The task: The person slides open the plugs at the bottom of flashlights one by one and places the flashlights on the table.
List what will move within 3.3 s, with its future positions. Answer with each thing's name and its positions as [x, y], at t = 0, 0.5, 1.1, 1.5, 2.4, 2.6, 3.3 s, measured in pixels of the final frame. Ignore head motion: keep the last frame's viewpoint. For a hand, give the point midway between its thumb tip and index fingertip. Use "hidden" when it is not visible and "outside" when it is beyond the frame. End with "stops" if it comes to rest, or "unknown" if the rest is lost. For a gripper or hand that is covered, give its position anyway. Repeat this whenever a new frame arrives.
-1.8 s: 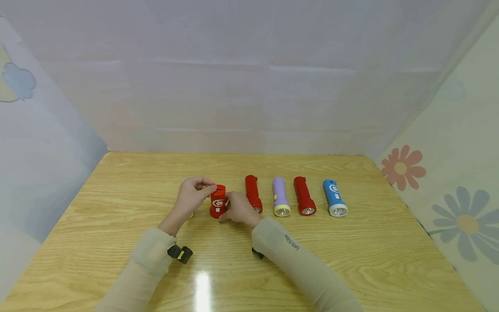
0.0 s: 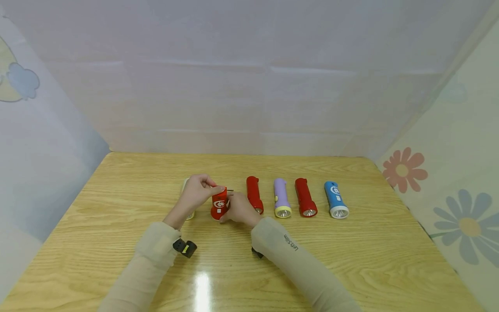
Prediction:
left hand: [224, 190] [224, 189] [221, 192] [221, 193] [223, 181] [223, 179] [223, 173]

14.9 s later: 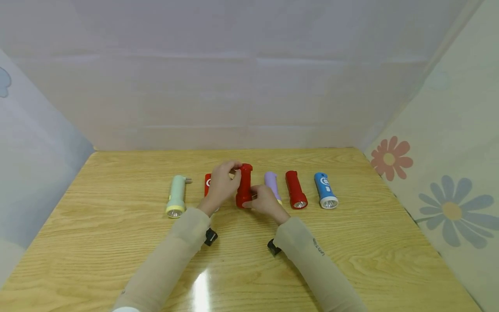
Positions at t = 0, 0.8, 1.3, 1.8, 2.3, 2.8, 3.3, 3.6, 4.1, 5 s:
plain red flashlight: [244, 185] [243, 188] [242, 191] stops
left hand: [246, 168] [246, 169] [245, 174] [246, 179] stops

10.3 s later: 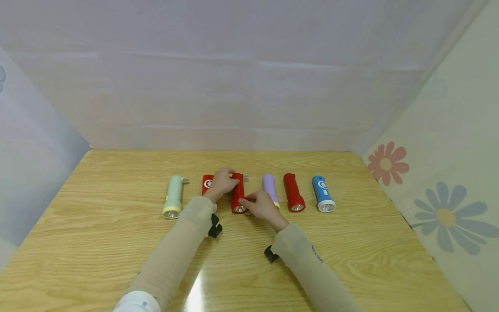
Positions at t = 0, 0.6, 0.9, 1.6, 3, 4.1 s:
left hand: [241, 176] [242, 176] [240, 174] [245, 184] [257, 186] [269, 173]
right hand: [245, 203] [249, 200] [253, 199] [272, 208] [280, 201] [278, 204]

